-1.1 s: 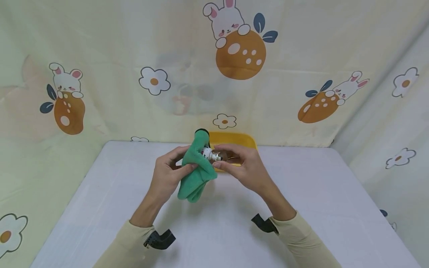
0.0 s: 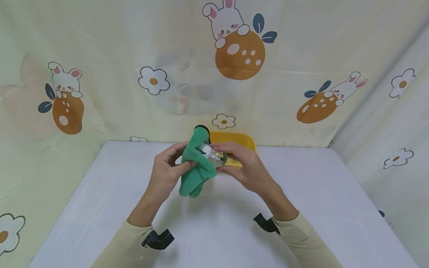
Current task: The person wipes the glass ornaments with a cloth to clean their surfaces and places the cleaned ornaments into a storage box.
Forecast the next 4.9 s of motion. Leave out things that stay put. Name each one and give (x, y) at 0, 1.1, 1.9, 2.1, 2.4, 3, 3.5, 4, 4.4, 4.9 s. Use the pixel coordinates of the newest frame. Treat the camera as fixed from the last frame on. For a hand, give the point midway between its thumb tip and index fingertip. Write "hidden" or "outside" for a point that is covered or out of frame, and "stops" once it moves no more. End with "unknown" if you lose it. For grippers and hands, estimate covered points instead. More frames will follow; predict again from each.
green cloth: (197, 163) (197, 167) (199, 166) (199, 165) (197, 166) (196, 173) (188, 177) (176, 181) (168, 183) (159, 185)
left hand: (202, 152) (205, 157) (205, 158) (204, 156) (204, 156) (204, 158) (195, 162) (183, 166) (175, 168) (167, 170)
right hand: (223, 161) (224, 160) (225, 157) (223, 157) (222, 159) (223, 158) (224, 157) (223, 148) (221, 148) (218, 148)

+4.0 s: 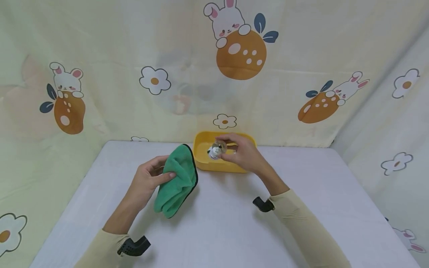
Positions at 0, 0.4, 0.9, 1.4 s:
green cloth: (177, 181) (168, 183) (160, 185) (156, 184)
left hand: (184, 166) (176, 168) (168, 170) (165, 169)

